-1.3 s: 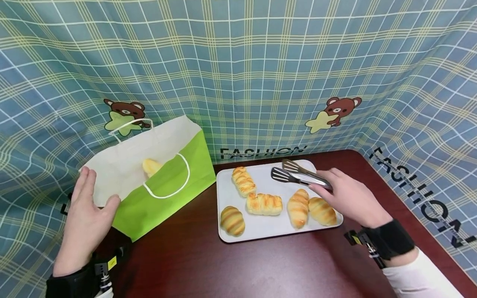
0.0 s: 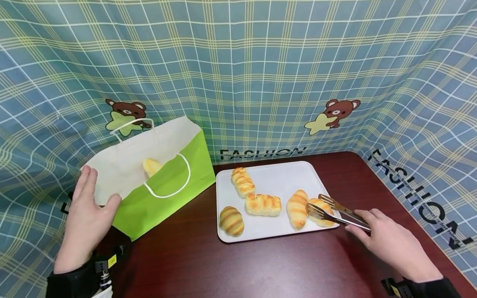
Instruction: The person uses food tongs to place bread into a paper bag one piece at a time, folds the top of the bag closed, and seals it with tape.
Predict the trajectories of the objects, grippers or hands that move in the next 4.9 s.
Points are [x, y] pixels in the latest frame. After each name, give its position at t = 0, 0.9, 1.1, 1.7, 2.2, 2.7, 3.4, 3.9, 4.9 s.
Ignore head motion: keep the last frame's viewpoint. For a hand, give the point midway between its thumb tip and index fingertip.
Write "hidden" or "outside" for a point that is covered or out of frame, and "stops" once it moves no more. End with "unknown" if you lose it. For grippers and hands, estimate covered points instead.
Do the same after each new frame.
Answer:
metal food tongs: [340, 214] [344, 206] [343, 204] [332, 187] [301, 157] [260, 133] [175, 127] [141, 152] [135, 178]
round golden bun: [321, 212] [324, 204] [323, 201] [312, 187] [281, 158] [239, 139] [161, 136] [138, 162] [134, 182]
right hand: [351, 222] [356, 213] [355, 209] [346, 195] [312, 161] [271, 135] [191, 129] [156, 153] [150, 175]

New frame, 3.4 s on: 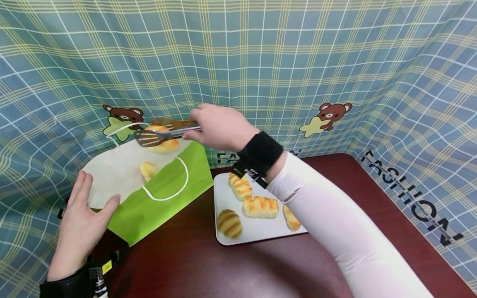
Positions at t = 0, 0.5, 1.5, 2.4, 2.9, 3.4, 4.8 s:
metal food tongs: [173, 132] [140, 156] [133, 182] [132, 182] [135, 172] [176, 146] [321, 194]
round golden bun: [160, 140] [137, 166] [133, 186] [125, 196] stops
right hand: [189, 133] [155, 157] [148, 179] [147, 181] [153, 172] [191, 151] [332, 202]

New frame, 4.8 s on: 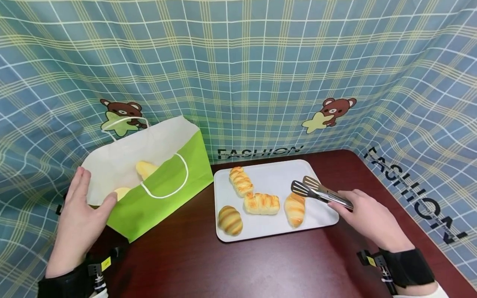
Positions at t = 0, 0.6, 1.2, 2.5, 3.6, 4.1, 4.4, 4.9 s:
metal food tongs: [323, 192] [311, 201] [317, 207] [313, 201] [312, 201] [312, 200] [313, 199] [312, 189]
tapered striped croissant roll: [295, 209] [295, 211] [294, 208] [288, 189] [288, 189] [288, 189] [289, 187] [288, 178]
right hand: [334, 200] [321, 208] [329, 217] [322, 208] [323, 210] [323, 209] [324, 208] [323, 198]

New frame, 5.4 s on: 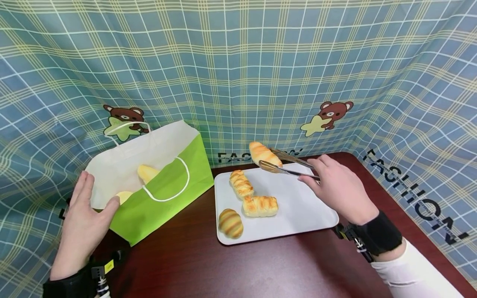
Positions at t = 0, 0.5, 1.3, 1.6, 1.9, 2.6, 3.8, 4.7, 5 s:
metal food tongs: [294, 166] [256, 136] [190, 130] [182, 137] [185, 139] [188, 140] [186, 143] [190, 136] [207, 130]
tapered striped croissant roll: [265, 156] [224, 132] [166, 135] [163, 145] [168, 147] [171, 147] hidden hidden hidden
right hand: [306, 174] [270, 139] [208, 132] [199, 137] [200, 141] [202, 142] [201, 144] [202, 136] [220, 129]

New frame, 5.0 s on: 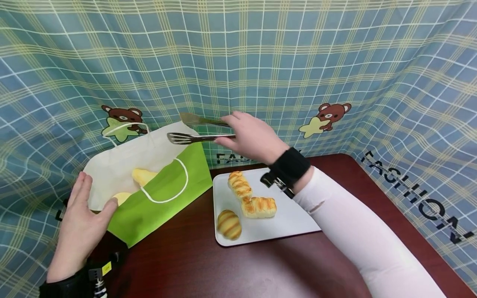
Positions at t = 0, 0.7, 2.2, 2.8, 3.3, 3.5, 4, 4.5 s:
metal food tongs: [206, 131] [275, 186] [284, 206] [285, 205] [284, 203] [284, 202] [285, 200] [286, 197]
rectangular ridged bread: [259, 208] [259, 208] [259, 208] [257, 206] [256, 204] [257, 202] [256, 199] [257, 195]
right hand: [219, 130] [284, 190] [293, 209] [293, 209] [294, 207] [294, 207] [295, 205] [296, 203]

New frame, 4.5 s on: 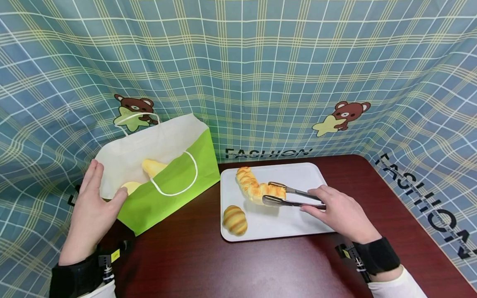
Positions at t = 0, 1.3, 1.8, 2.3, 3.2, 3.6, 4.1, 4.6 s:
metal food tongs: [296, 197] [296, 189] [285, 174] [261, 141] [199, 126] [191, 133] [193, 137] [195, 135]
rectangular ridged bread: [267, 194] [266, 184] [254, 169] [228, 139] [174, 131] [173, 140] [175, 145] hidden
right hand: [307, 204] [308, 196] [298, 178] [276, 146] [215, 129] [206, 134] stops

